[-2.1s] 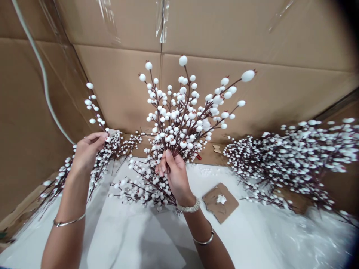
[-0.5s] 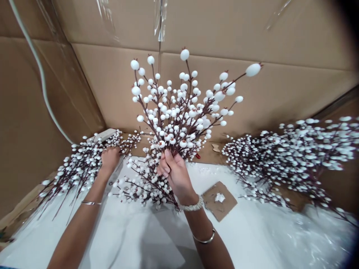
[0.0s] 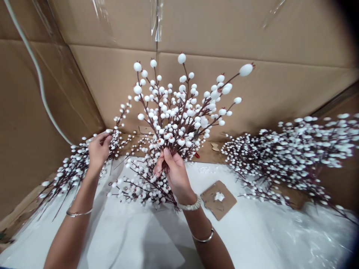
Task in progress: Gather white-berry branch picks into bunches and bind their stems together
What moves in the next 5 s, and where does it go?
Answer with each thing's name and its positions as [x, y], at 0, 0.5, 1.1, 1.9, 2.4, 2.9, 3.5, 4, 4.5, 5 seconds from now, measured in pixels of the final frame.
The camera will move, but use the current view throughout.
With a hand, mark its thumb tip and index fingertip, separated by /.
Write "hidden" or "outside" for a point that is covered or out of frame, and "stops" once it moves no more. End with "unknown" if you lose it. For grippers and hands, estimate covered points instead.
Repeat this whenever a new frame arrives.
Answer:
bunch of white-berry branches: [178, 118] [177, 120] [163, 122] [180, 120] [185, 119] [170, 122] [160, 123] [180, 118] [185, 117] [170, 122]
white-berry branch pick: [119, 122] [90, 121] [112, 120] hidden hidden hidden hidden hidden hidden hidden
white-berry branch pick: hidden hidden hidden hidden hidden hidden hidden [119, 145] [98, 109] [107, 126]
left hand: [112, 137]/[114, 135] [133, 157]/[130, 153] [144, 160]/[136, 157] unknown
right hand: [166, 147]/[161, 157] [157, 151]/[150, 164] [145, 159]/[145, 176] [165, 147]/[161, 156] [166, 146]/[159, 158] [147, 159]/[140, 178] [144, 160]/[142, 170] [163, 148]/[160, 158] [166, 147]/[162, 156] [151, 156]/[143, 169]

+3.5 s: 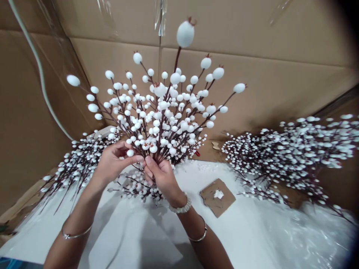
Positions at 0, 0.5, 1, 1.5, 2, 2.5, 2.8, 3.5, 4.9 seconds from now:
bunch of white-berry branches: [163, 120] [183, 115] [188, 114] [173, 119] [167, 119] [188, 114] [190, 114] [185, 118] [188, 118]
white-berry branch pick: hidden [120, 142] [100, 104] [109, 121] [111, 125] hidden hidden hidden hidden
white-berry branch pick: hidden hidden hidden hidden hidden hidden [114, 144] [112, 119] hidden
left hand: [142, 155]/[132, 152] [115, 150]/[117, 146] [107, 127]/[107, 123] [141, 153]/[131, 145] [144, 153]/[130, 145] [117, 150]/[112, 151] [120, 153]/[117, 156] [133, 157]/[129, 154] [116, 144]/[116, 145]
right hand: [146, 156]/[143, 166] [165, 145]/[161, 154] [168, 143]/[163, 153] [153, 152]/[144, 165] [149, 154]/[144, 164] [167, 143]/[162, 154] [170, 143]/[165, 154] [160, 147]/[153, 159] [167, 145]/[161, 155]

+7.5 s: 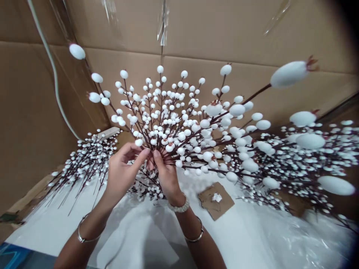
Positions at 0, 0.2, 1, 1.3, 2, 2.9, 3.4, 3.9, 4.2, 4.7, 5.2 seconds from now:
bunch of white-berry branches: [179, 127] [178, 127] [177, 129] [179, 129] [160, 131] [179, 135] [180, 134] [218, 131] [226, 127] [233, 128] [226, 125]
white-berry branch pick: [115, 108] [119, 108] [129, 110] [132, 115] hidden hidden hidden hidden hidden hidden hidden
left hand: [150, 151]/[145, 155] [150, 149]/[145, 152] [153, 152]/[147, 158] [155, 154]/[146, 159] [143, 163]/[143, 158] [165, 174]/[153, 162] [163, 167]/[154, 169] [125, 134]/[131, 135] [125, 134]/[122, 132] unknown
right hand: [156, 151]/[151, 166] [155, 151]/[151, 167] [154, 151]/[149, 166] [153, 152]/[149, 170] [140, 162]/[149, 177] [143, 160]/[136, 162] [142, 163]/[139, 165] [163, 148]/[156, 149] [171, 143]/[165, 144] [178, 141]/[170, 143] [177, 141]/[169, 144]

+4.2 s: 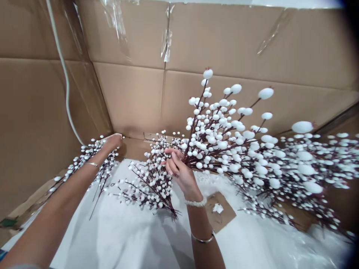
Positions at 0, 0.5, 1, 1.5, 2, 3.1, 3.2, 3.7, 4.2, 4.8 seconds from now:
bunch of white-berry branches: [224, 138] [231, 139] [225, 136] [213, 134] [214, 134] [213, 136] [211, 135] [207, 134] [204, 132] [199, 132]
white-berry branch pick: hidden hidden [130, 110] [153, 118] [154, 124] [128, 124] [128, 122] [144, 120] [147, 120] [140, 118]
right hand: [172, 151]/[166, 152] [179, 149]/[171, 151] [178, 149]/[170, 153] [170, 157]/[162, 171] [170, 156]/[166, 169] [171, 152]/[165, 161] [172, 152]/[167, 160] [174, 155]/[172, 165] [171, 154]/[167, 164] [169, 156]/[165, 167]

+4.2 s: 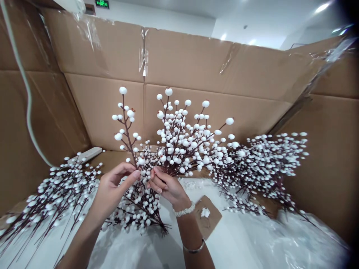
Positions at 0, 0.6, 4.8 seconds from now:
bunch of white-berry branches: [184, 142] [180, 142] [191, 142]
white-berry branch pick: [128, 134] [120, 134] [96, 128]
left hand: [140, 172]/[137, 175] [135, 169]/[131, 170] [118, 160]/[114, 160]
right hand: [155, 167]/[152, 178] [153, 169]/[149, 181] [162, 161]/[157, 172]

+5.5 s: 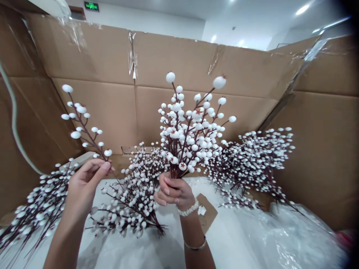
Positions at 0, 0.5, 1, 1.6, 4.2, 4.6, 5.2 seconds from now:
bunch of white-berry branches: [186, 136] [189, 135] [196, 137] [175, 138] hidden [175, 142] [169, 142]
white-berry branch pick: [86, 131] [87, 130] [88, 131] [90, 132] hidden [84, 128] [132, 137]
right hand: [166, 179]/[169, 194] [184, 189]/[189, 206] [190, 194]/[198, 211] [176, 173]/[183, 189] unknown

